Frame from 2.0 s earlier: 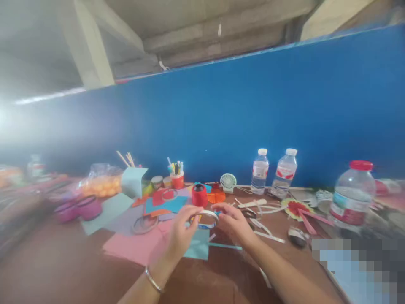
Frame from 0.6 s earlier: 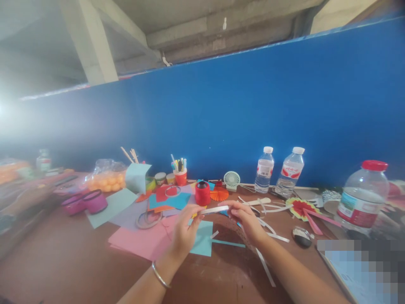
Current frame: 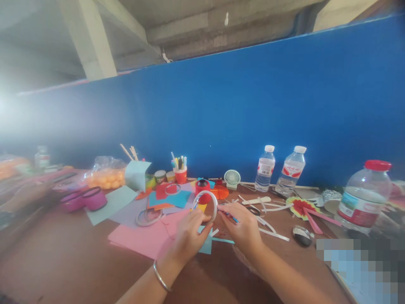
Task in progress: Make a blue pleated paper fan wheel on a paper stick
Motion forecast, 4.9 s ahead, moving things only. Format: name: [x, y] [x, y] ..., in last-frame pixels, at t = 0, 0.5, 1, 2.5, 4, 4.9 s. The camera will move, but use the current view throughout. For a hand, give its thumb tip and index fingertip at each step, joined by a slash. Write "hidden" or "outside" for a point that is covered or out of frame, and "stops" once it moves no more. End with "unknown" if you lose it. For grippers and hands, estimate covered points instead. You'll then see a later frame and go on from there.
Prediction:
white double-sided tape roll: [205, 206] [206, 209] [207, 209] [205, 211] hidden [184, 221]
strip of white tape: hidden hidden hidden [233, 207] hidden [238, 201]
left hand: [209, 223]/[210, 223] [210, 225]/[211, 223] [212, 226]/[212, 224] [203, 219]/[207, 224] [213, 225]/[217, 225] [215, 216]/[219, 213]
right hand: [222, 213]/[216, 210] [219, 213]/[220, 213] [222, 211]/[221, 214] [253, 191]/[261, 175] [218, 223]/[218, 227] [246, 188]/[244, 178]

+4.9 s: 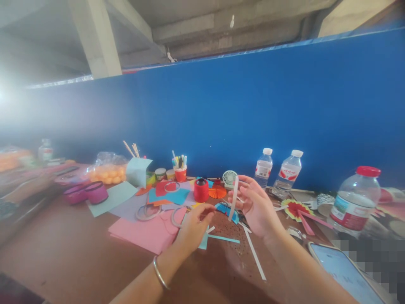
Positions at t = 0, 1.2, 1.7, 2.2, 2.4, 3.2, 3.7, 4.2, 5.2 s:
light blue paper stick: [223, 238] [223, 238] [223, 238] [222, 236] [220, 231] [211, 210] [211, 212] [209, 212] [206, 212]
strip of white tape: [234, 198] [215, 208] [227, 188] [224, 193] [229, 190] [212, 208] [212, 211] stops
left hand: [211, 213]/[216, 210] [213, 225]/[218, 218] [211, 234]/[214, 235] [209, 234]/[214, 234] [209, 227]/[212, 226] [211, 213]/[211, 210] [209, 214]/[208, 211] [208, 213]/[207, 209] [206, 210]/[206, 206]
right hand: [242, 187]/[241, 178] [217, 202]/[215, 205] [232, 195]/[234, 200] [231, 194]/[233, 200] [234, 192]/[237, 197] [217, 207]/[219, 213] [214, 210]/[221, 215] stops

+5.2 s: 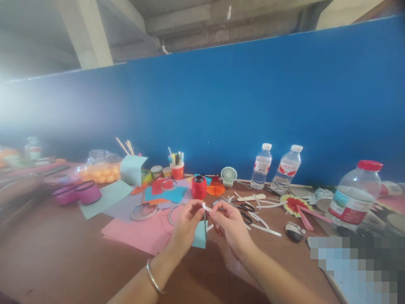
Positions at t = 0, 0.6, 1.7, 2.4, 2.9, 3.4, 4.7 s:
light blue paper stick: [204, 211] [195, 211] [196, 212] [198, 225] [204, 227] [208, 229] [193, 214]
strip of white tape: [208, 209] [207, 207] [224, 201] [216, 216] [209, 228] [211, 230] [214, 224]
right hand: [211, 211]/[216, 216] [210, 210]/[215, 214] [231, 196]/[229, 192] [215, 211]/[216, 215] [206, 212]/[211, 218] [209, 208]/[212, 214] [216, 207]/[217, 213]

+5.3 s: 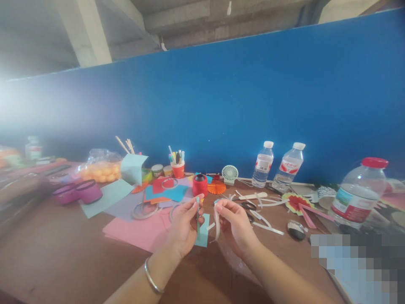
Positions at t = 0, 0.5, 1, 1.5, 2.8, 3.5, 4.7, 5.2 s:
light blue paper stick: [198, 217] [206, 212] [209, 226] [210, 223] [211, 221] [210, 221] [208, 217] [208, 225]
strip of white tape: [217, 222] [213, 224] [210, 226] [211, 223] [211, 221] [211, 221] [208, 217] [208, 225]
left hand: [200, 203]/[202, 197] [204, 208]/[205, 204] [207, 212]/[208, 209] [209, 212]/[210, 210] [207, 213]/[209, 211] [207, 213]/[210, 211] [205, 208]/[207, 209] [201, 205]/[204, 208]
right hand: [218, 206]/[219, 213] [210, 209]/[214, 216] [211, 209]/[213, 217] [211, 209]/[214, 218] [213, 211]/[214, 217] [212, 211]/[215, 216] [209, 214]/[213, 214] [207, 216]/[208, 224]

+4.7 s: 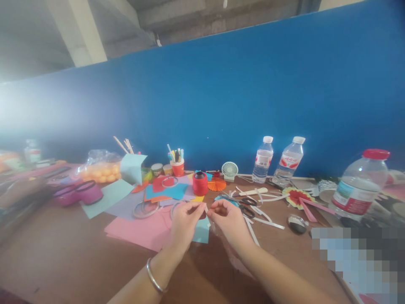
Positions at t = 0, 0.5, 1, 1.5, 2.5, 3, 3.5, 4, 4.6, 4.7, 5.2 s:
light blue paper stick: [208, 215] [209, 222] [210, 222] [209, 221] [210, 218] [211, 219] [207, 217] [209, 214] [204, 210] [204, 209] [202, 208]
strip of white tape: [208, 215] [209, 222] [210, 222] [209, 221] [210, 218] [211, 219] [207, 217] [209, 214] [204, 210] [204, 209] [202, 208]
right hand: [208, 211]/[213, 211] [207, 213]/[208, 221] [208, 215]/[210, 223] [208, 214]/[211, 223] [209, 212]/[210, 218] [210, 212]/[212, 223] stops

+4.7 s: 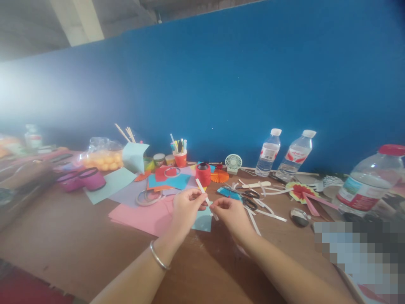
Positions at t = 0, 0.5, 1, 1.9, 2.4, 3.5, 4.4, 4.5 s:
black-handled scissors: [248, 198] [248, 198] [248, 198] [248, 198] [247, 197] [219, 214] [207, 208] [207, 208]
left hand: [208, 194]/[206, 198] [206, 192]/[203, 196] [204, 189]/[201, 192] [212, 205]/[211, 201] [205, 198]/[204, 197] [202, 195]/[204, 195] [206, 195]/[206, 196] [205, 196]/[206, 197]
right hand: [212, 206]/[213, 211] [212, 207]/[213, 212] [216, 204]/[213, 212] [234, 190]/[230, 181] [251, 200]/[250, 199] [213, 216]/[222, 217] [215, 214]/[229, 225] [215, 214]/[230, 225]

